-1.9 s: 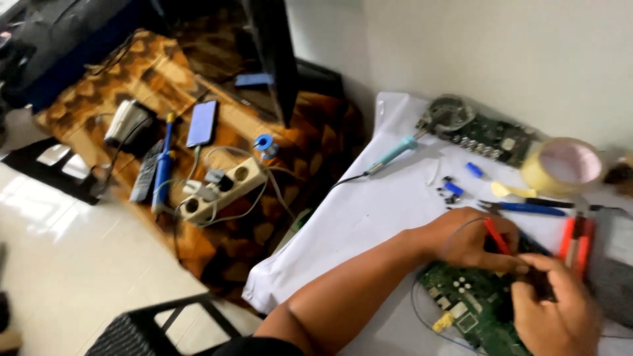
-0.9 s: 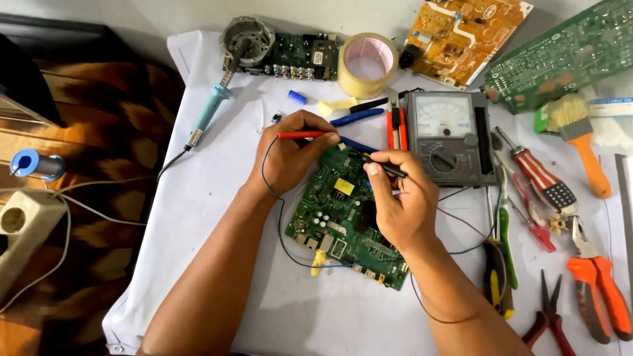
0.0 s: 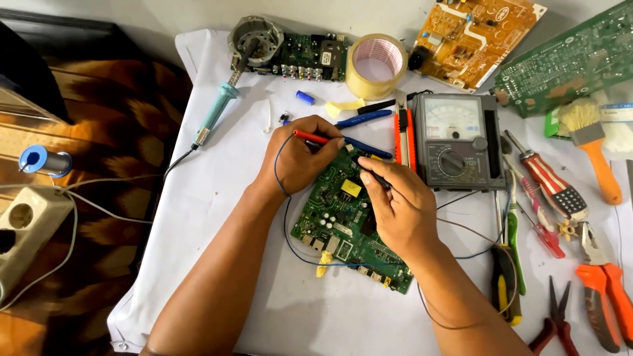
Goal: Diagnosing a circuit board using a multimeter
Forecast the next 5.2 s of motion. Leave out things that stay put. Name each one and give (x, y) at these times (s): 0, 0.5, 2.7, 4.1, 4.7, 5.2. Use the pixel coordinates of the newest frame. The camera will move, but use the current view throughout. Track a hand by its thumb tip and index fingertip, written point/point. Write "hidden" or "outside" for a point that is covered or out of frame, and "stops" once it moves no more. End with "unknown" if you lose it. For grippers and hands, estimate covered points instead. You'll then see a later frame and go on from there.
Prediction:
black multimeter probe: (377, 178) hidden hidden (394, 170) (387, 173) (388, 175)
left hand: (338, 142)/(337, 136) (339, 147)/(340, 141) (342, 141)/(343, 135) (344, 155)/(344, 148) (347, 161)/(346, 151) (347, 161)/(346, 150)

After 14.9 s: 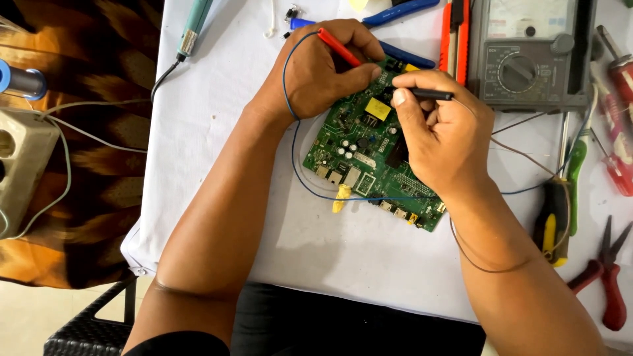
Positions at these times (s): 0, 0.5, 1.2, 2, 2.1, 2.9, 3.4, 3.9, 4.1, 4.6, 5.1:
right hand: (401, 91)/(396, 86) (401, 91)/(396, 88) (401, 91)/(396, 88) (401, 91)/(396, 87) (401, 91)/(396, 87) (400, 91)/(395, 88) (400, 90)/(396, 88) (417, 85)/(405, 81) stops

